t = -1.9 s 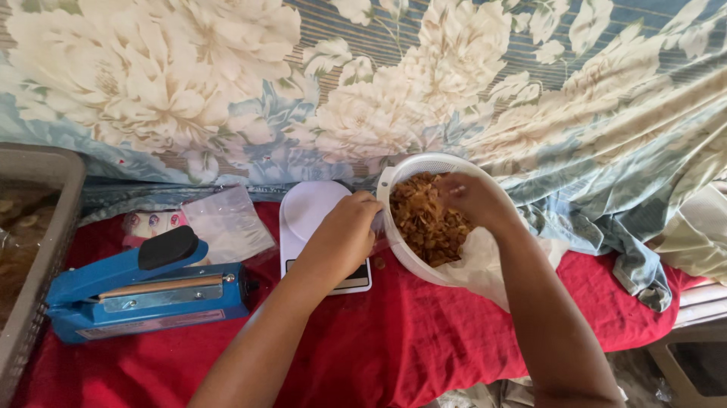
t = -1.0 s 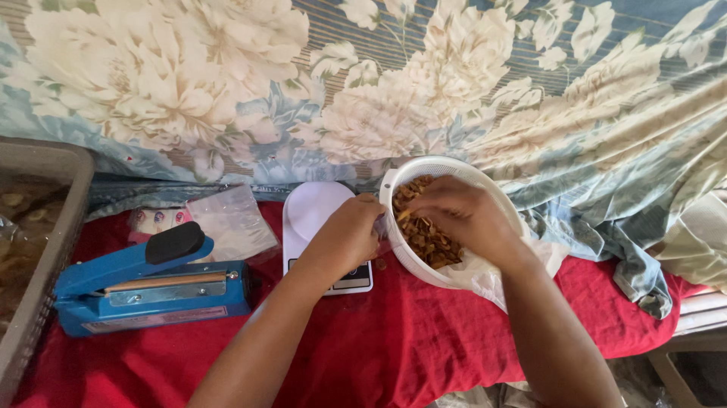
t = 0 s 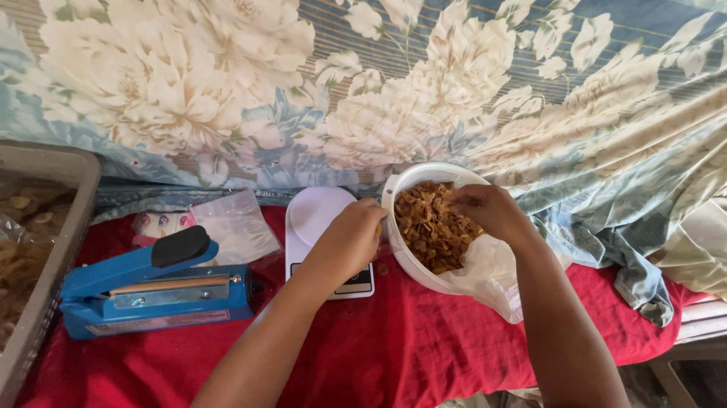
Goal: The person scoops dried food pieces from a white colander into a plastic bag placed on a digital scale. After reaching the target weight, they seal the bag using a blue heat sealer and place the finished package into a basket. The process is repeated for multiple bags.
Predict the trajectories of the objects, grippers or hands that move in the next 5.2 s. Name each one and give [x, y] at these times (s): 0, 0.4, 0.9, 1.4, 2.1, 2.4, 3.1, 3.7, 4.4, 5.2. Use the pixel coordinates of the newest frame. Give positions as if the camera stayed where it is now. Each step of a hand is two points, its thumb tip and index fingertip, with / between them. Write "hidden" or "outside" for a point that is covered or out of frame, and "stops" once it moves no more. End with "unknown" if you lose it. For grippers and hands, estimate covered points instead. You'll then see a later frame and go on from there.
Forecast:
left hand: [374, 233]/[387, 224] [383, 237]/[387, 221] [382, 249]/[382, 227] [391, 251]/[397, 221] [387, 245]/[388, 218] [383, 246]/[385, 221] [383, 248]/[385, 220] [386, 245]/[388, 218] [384, 249]/[380, 227] [380, 246]/[383, 214]
right hand: [452, 209]/[448, 198] [435, 198]/[426, 188] [457, 218]/[455, 214] [421, 218]/[416, 205] [457, 199]/[450, 189] [462, 198]/[456, 187] [445, 215]/[442, 209] [410, 245]/[395, 222] [437, 228]/[429, 215] [439, 216]/[437, 215]

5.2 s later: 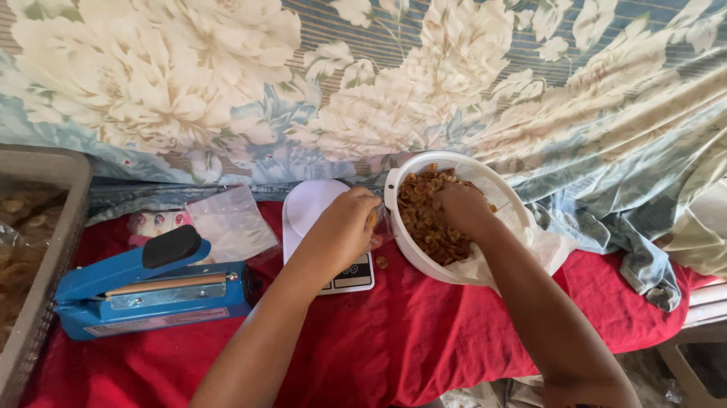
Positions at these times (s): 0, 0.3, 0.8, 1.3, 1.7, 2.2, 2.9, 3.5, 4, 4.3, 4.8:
left hand: [376, 241]/[379, 209] [379, 243]/[378, 219] [378, 240]/[380, 212] [379, 245]/[380, 223] [384, 243]/[385, 215] [378, 245]/[381, 220] [379, 244]/[379, 225] [378, 246]/[378, 223] [376, 243]/[380, 219] [379, 242]/[384, 217] [378, 242]/[379, 222]
right hand: [439, 209]/[437, 208] [435, 202]/[434, 195] [448, 215]/[445, 212] [444, 205]/[441, 200] [412, 213]/[406, 203] [458, 232]/[454, 225] [448, 218]/[438, 209] [433, 213]/[427, 210] [457, 235]/[452, 228] [445, 215]/[445, 208] [430, 187]/[414, 177]

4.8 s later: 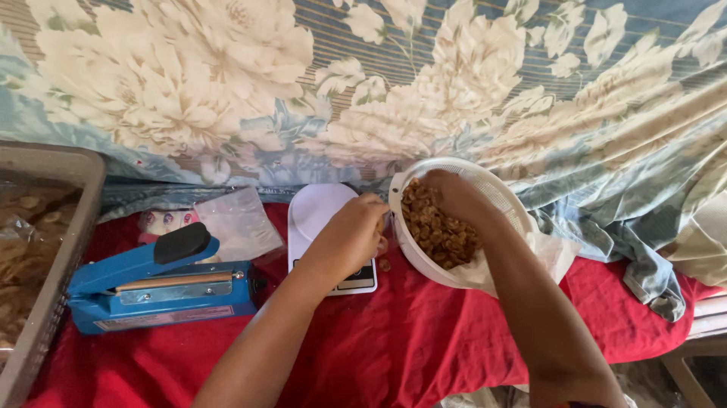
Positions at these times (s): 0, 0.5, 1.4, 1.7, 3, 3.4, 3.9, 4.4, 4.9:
left hand: [382, 246]/[384, 227] [378, 247]/[378, 230] [378, 234]/[381, 204] [373, 240]/[375, 212] [375, 242]/[378, 207] [372, 224]/[380, 202] [375, 230]/[381, 205] [372, 229]/[379, 205] [374, 241]/[378, 206]
right hand: [434, 191]/[419, 181] [443, 200]/[431, 189] [419, 192]/[407, 182] [449, 217]/[435, 212] [410, 205]/[405, 196] [427, 240]/[419, 229] [424, 246]/[411, 230] [471, 205]/[467, 196] [467, 203]/[458, 192]

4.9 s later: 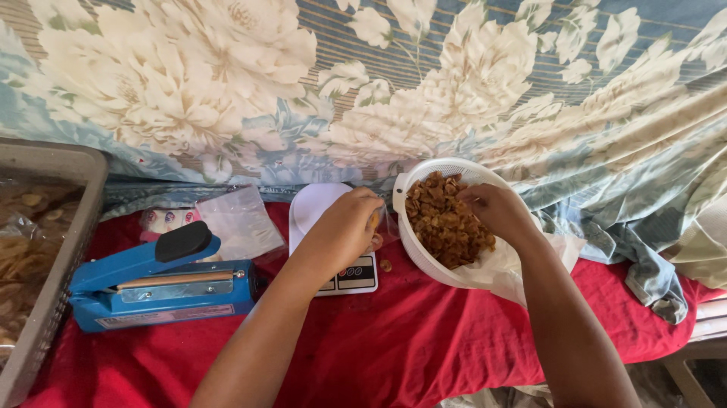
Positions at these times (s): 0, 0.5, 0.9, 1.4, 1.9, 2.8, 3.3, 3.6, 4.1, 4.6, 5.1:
left hand: [376, 241]/[381, 206] [378, 241]/[385, 211] [381, 244]/[384, 218] [381, 244]/[384, 212] [378, 236]/[383, 214] [383, 243]/[388, 213] [378, 228]/[388, 213] [378, 233]/[386, 215] [375, 235]/[382, 212] [370, 222]/[380, 206] [367, 224]/[380, 205]
right hand: [470, 204]/[461, 193] [456, 217]/[453, 213] [413, 219]/[401, 204] [450, 223]/[448, 220] [438, 217]/[439, 214] [446, 224]/[442, 219] [429, 211]/[424, 207] [431, 208]/[432, 207] [390, 221]/[383, 210] [416, 217]/[407, 199] [455, 206]/[446, 200]

